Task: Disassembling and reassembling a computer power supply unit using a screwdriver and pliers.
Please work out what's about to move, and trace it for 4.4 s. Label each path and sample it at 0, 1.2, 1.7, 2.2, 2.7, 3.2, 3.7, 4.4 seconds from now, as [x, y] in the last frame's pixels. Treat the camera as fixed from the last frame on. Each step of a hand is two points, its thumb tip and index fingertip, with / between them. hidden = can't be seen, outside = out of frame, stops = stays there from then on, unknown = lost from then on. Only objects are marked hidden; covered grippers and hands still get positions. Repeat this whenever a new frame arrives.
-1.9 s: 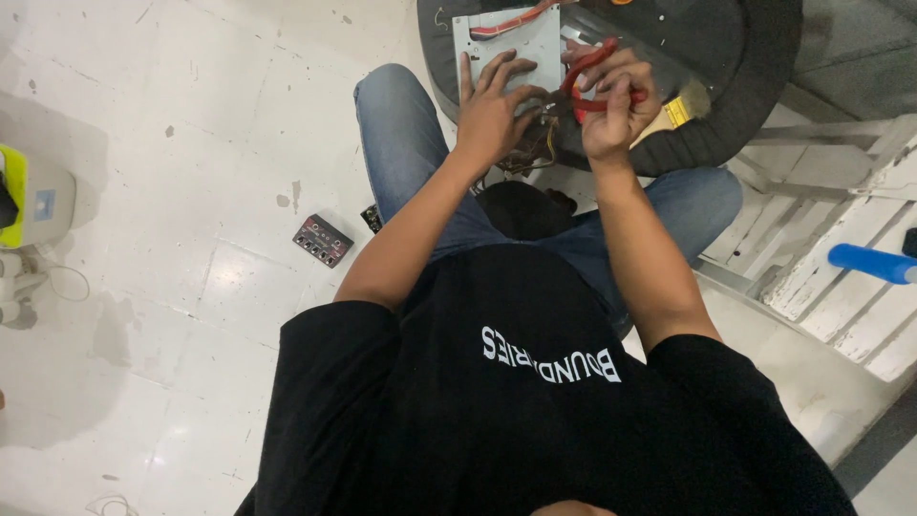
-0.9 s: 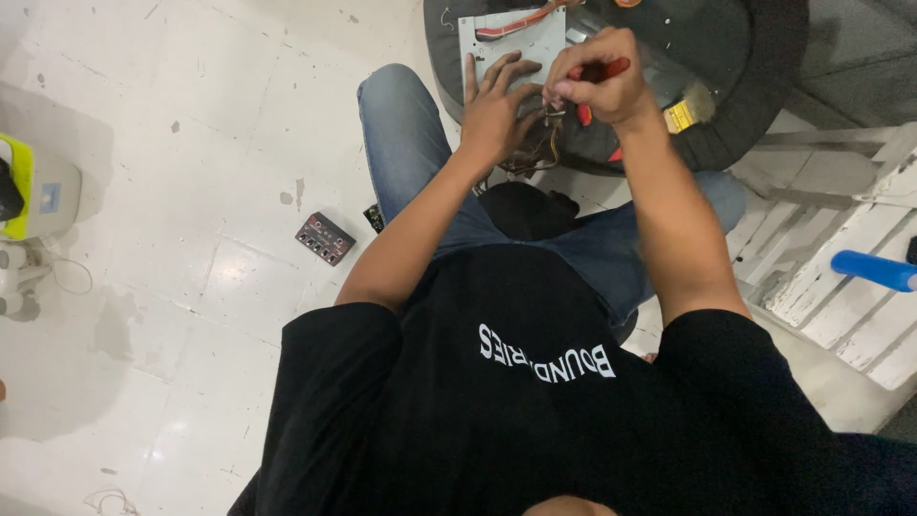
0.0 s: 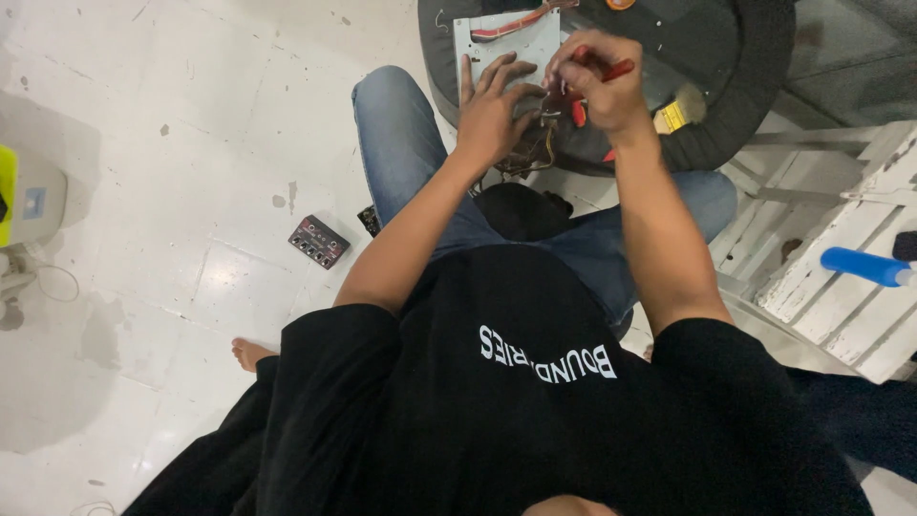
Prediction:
red-handled pliers: [585, 75] [587, 69] [586, 82] [606, 63] [641, 78] [671, 85] [758, 38] [749, 72]
small metal screw: hidden hidden hidden hidden [561, 109] [584, 110] [521, 108] [552, 130]
left hand: [539, 113]/[542, 93] [542, 114]/[541, 93] [540, 114]/[543, 95] [545, 110]/[547, 92] [567, 112]/[567, 106] [579, 111]/[576, 113] [522, 108]/[519, 108] [550, 137]/[532, 106]
right hand: [557, 66]/[554, 72] [551, 79]/[549, 88] [552, 82]/[552, 90] [617, 36]/[615, 49] [729, 24]/[710, 43] [782, 54]/[749, 44] [745, 32]/[769, 31] [583, 126]/[585, 115]

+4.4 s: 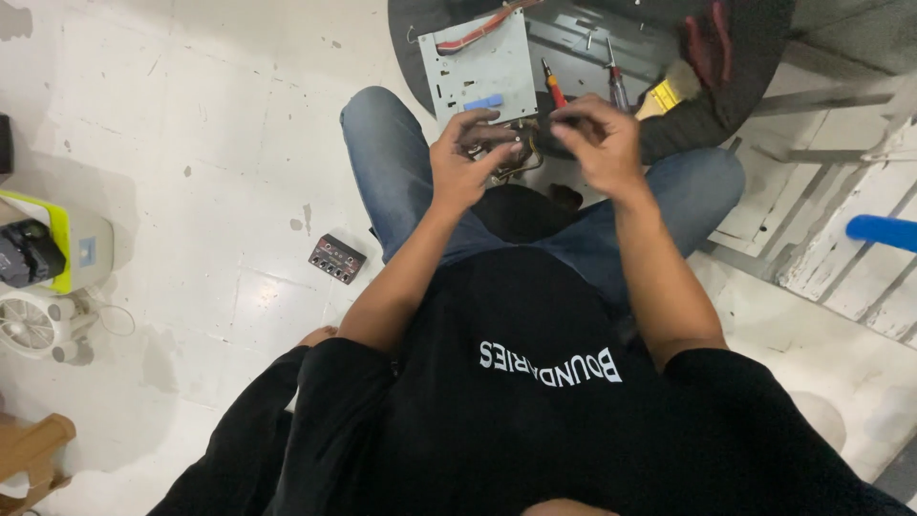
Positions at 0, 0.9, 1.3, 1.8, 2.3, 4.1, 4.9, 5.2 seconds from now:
dark-handled screwdriver: [616, 79] [616, 79] [616, 79] [616, 79] [616, 79] [591, 53] [592, 116] [583, 128]
small metal screw: [519, 139] [585, 201] [602, 228] [654, 40] hidden hidden [543, 115] [540, 122]
left hand: [519, 146]/[495, 118] [575, 201]/[559, 165] [586, 226]/[573, 194] [546, 150]/[530, 109] [509, 145]/[497, 118] [496, 134]/[484, 116] [546, 112]/[540, 112] [534, 121]/[540, 127]
right hand: [554, 129]/[554, 117] [581, 204]/[587, 192] [588, 240]/[604, 218] [651, 41]/[655, 38] [645, 61]/[657, 45] [595, 31]/[601, 22] [545, 120]/[560, 97] [541, 126]/[557, 110]

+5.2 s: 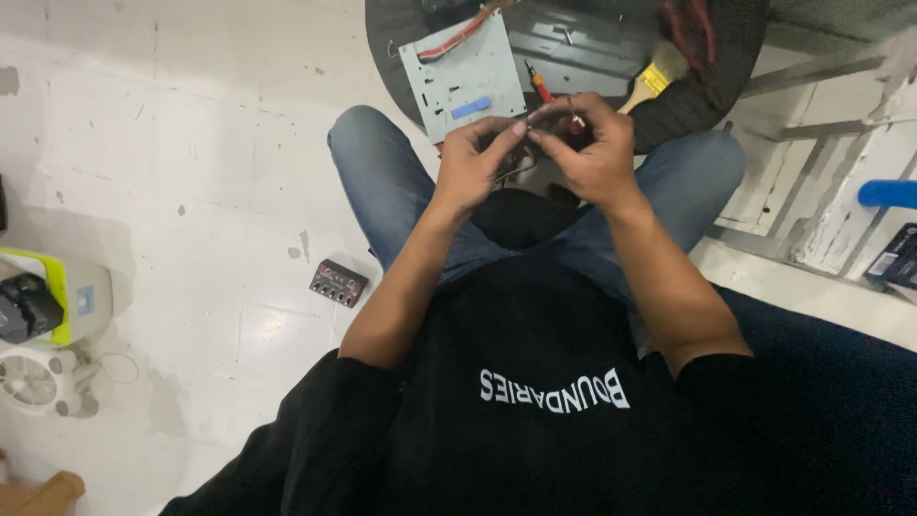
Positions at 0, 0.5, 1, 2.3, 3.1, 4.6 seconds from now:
dark-handled screwdriver: [573, 126] [548, 130] [564, 125] [576, 105] [568, 106] [552, 91]
left hand: [521, 126]/[528, 132] [503, 121]/[514, 124] [517, 119]/[517, 117] [520, 113]/[519, 109] [517, 117]/[517, 109] [519, 118]/[505, 88]
right hand: [529, 130]/[544, 112] [545, 138]/[543, 115] [558, 148]/[558, 125] [586, 110]/[581, 110] [582, 116]/[577, 109] [569, 107]/[567, 86]

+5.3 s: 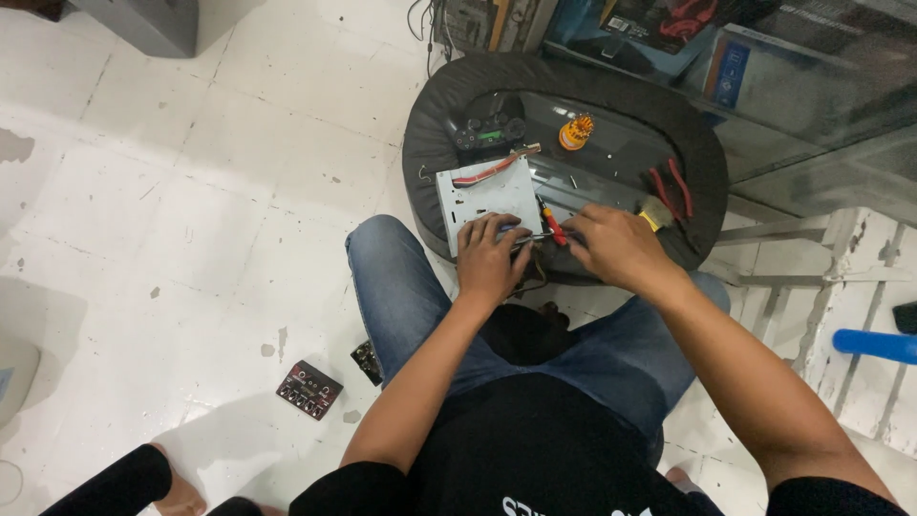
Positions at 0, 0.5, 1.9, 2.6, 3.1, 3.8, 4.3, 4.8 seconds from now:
right hand: [571, 245]/[568, 230] [566, 237]/[559, 217] [549, 231]/[538, 222] [551, 246]/[563, 235] [549, 241]/[561, 231] [546, 231]/[553, 228] [548, 233]/[540, 223] [541, 234]/[566, 233]

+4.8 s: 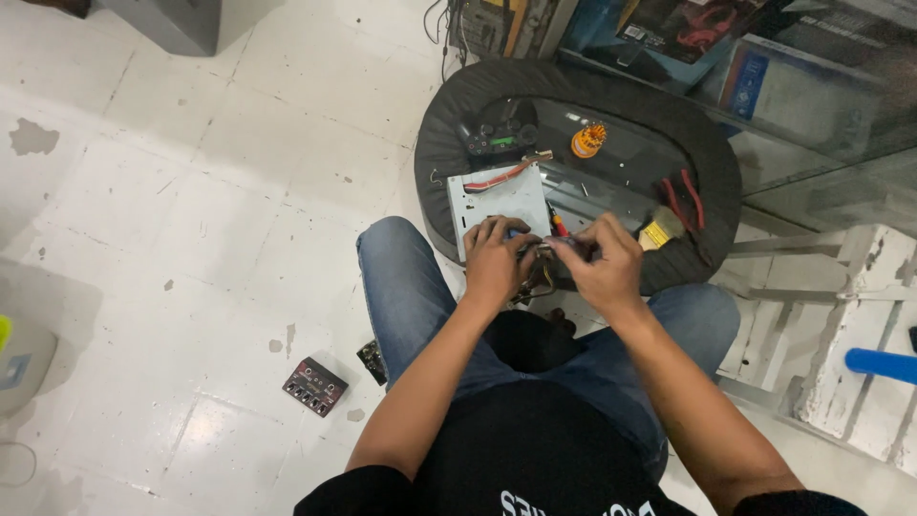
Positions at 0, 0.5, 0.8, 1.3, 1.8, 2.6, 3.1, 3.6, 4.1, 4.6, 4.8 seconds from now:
dark-handled screwdriver: [570, 244] [569, 240] [572, 244] [571, 247] [546, 249] [547, 241] [554, 245] [546, 250] [565, 252] [568, 247] [563, 245]
right hand: [553, 241]/[578, 241] [568, 237]/[559, 224] [559, 243]/[553, 231] [557, 249]/[554, 239] [549, 260]/[557, 267] [555, 251]/[557, 246] [553, 239]/[566, 252] [557, 255]/[558, 251] [562, 266]/[578, 251] [565, 239]/[588, 253] [549, 242]/[572, 249]

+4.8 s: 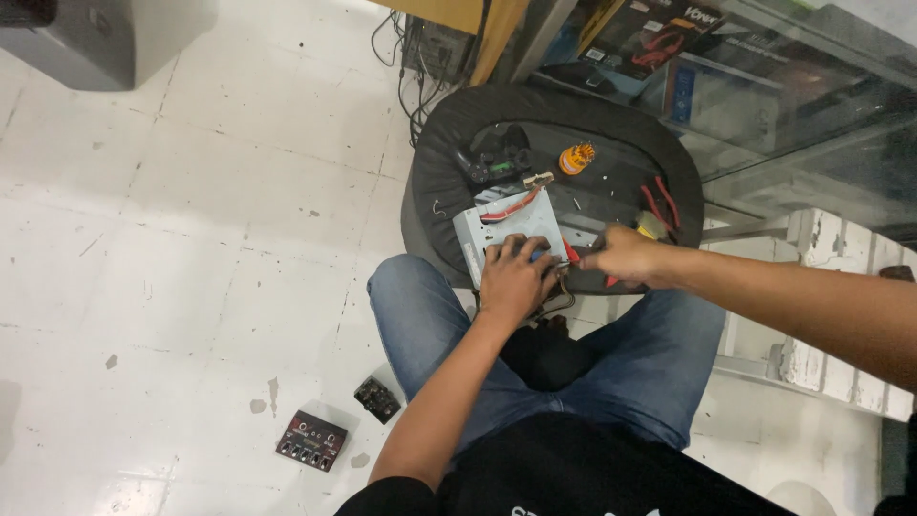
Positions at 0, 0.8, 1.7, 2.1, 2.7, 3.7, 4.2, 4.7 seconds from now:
right hand: [573, 262]/[591, 264] [581, 276]/[592, 258] [592, 276]/[596, 256] [598, 271]/[586, 260] [590, 275]/[590, 272] [591, 268]/[584, 257] [582, 266]/[581, 262] [577, 267]/[578, 257]

